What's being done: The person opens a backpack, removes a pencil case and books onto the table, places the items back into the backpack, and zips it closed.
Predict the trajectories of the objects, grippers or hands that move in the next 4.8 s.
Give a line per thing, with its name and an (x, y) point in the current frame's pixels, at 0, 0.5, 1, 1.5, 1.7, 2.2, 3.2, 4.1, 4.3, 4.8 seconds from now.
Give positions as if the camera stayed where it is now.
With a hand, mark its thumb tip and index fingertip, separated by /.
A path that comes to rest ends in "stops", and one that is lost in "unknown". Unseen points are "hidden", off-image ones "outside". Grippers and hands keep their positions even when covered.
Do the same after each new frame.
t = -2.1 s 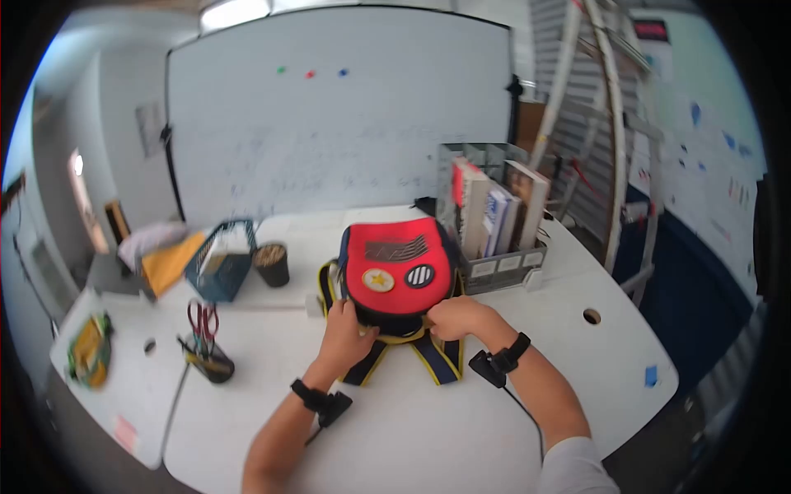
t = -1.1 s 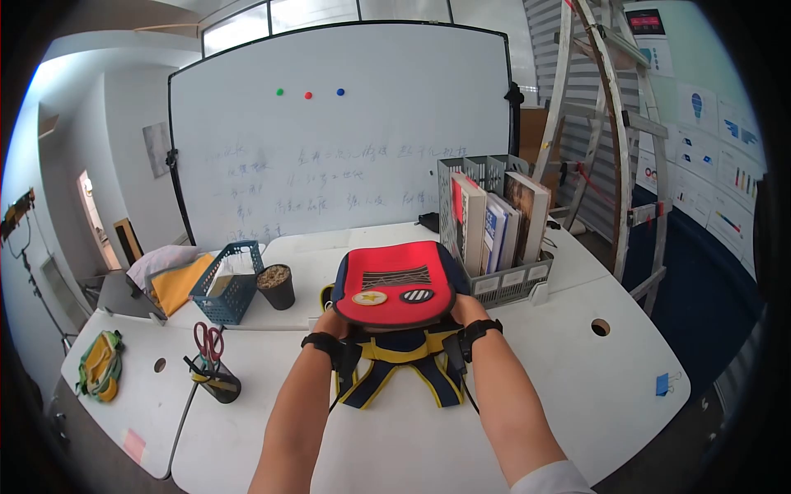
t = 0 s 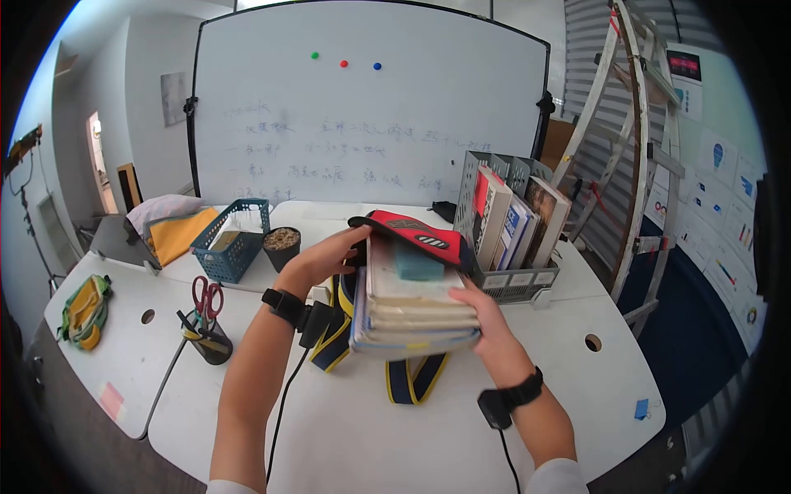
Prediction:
red and navy backpack: (414, 247) (399, 280) (408, 277) (402, 261) (402, 261) (402, 261) (406, 277) (409, 302) (408, 303) (401, 301)
translucent teal pencil case: (418, 262) (506, 340) (547, 331) (544, 325) (498, 343) (428, 379) (391, 322) stops
worn book with yellow highlighting: (415, 282) (506, 386) (553, 363) (553, 363) (553, 363) (553, 363) (553, 363) (544, 380) (510, 403) (506, 406)
worn white-paged textbooks: (415, 324) (504, 453) (567, 408) stops
gray spiral notebook with blue book: (410, 347) (438, 428) (504, 388) stops
left hand: (365, 229)/(371, 234) (380, 271)/(383, 258) (402, 311)/(419, 284) (407, 321)/(401, 300) (424, 356)/(411, 344) (424, 364)/(419, 355) (384, 271)/(384, 262) (387, 280)/(386, 272) (389, 280)/(389, 273) (386, 279)/(382, 274)
right hand: (452, 289)/(444, 270) (552, 412)/(537, 375) (582, 379)/(581, 363) (550, 353)/(572, 327) (505, 388)/(532, 361) (434, 418)/(432, 409) (429, 387)/(432, 371) (559, 400)/(562, 387) (554, 408)/(568, 398) (538, 412)/(548, 397)

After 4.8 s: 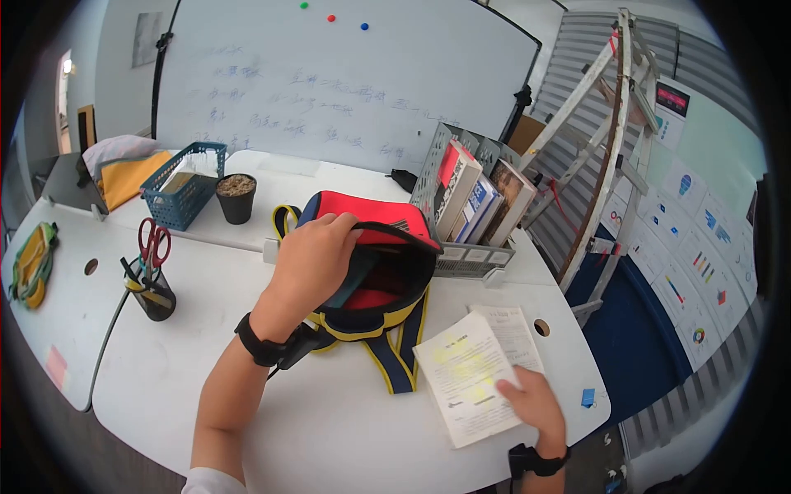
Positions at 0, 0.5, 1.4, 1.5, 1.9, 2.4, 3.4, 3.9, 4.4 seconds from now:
red and navy backpack: (371, 257) (390, 248) (382, 256) (381, 257) (378, 260) (374, 261) (376, 260) (381, 262) (372, 254)
worn book with yellow highlighting: (471, 378) (389, 277) (383, 271) stops
worn white-paged textbooks: (513, 336) (513, 336) (513, 353) (515, 350) (507, 361) (469, 404) (364, 286) stops
gray spiral notebook with blue book: (496, 350) (496, 350) (496, 350) (496, 350) (496, 350) (496, 350) (496, 350) (502, 364) (478, 372)
right hand: (496, 387)/(504, 374) (420, 279)/(403, 278) (532, 368)/(531, 361) (539, 364)/(533, 359) (530, 385)/(517, 375) (493, 425)/(498, 407) (463, 389)/(461, 376) (514, 387)/(529, 383) (506, 398)/(503, 381)

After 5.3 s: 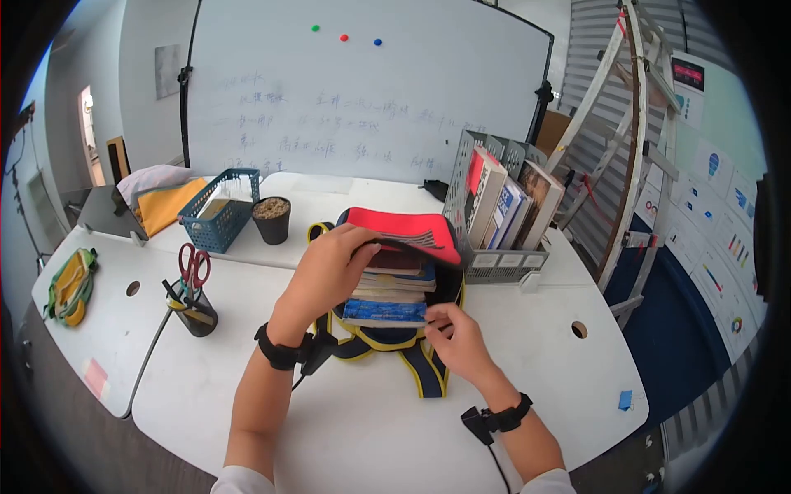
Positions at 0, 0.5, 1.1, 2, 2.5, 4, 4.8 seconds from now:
left hand: (374, 251)/(376, 238) (390, 334)/(382, 329) (391, 323)/(383, 315) (318, 267)/(323, 257) (329, 272)/(327, 270) (342, 241)/(342, 250) (348, 240)/(341, 250)
right hand: (430, 320)/(432, 302) (436, 333)/(439, 321) (428, 345)/(423, 335) (437, 308)/(440, 296) (365, 325)/(369, 321) (335, 262)/(345, 253) (330, 285)/(349, 283)

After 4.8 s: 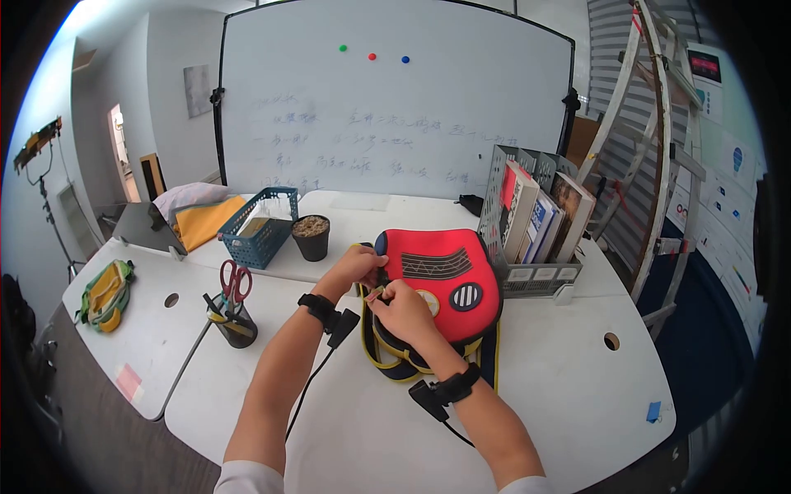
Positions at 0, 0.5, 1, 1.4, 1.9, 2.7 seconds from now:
right hand: (369, 301)/(388, 299) (384, 281)/(396, 284) (370, 314)/(370, 310) (377, 327)/(379, 324) (397, 265)/(393, 260) (378, 294)/(380, 294)

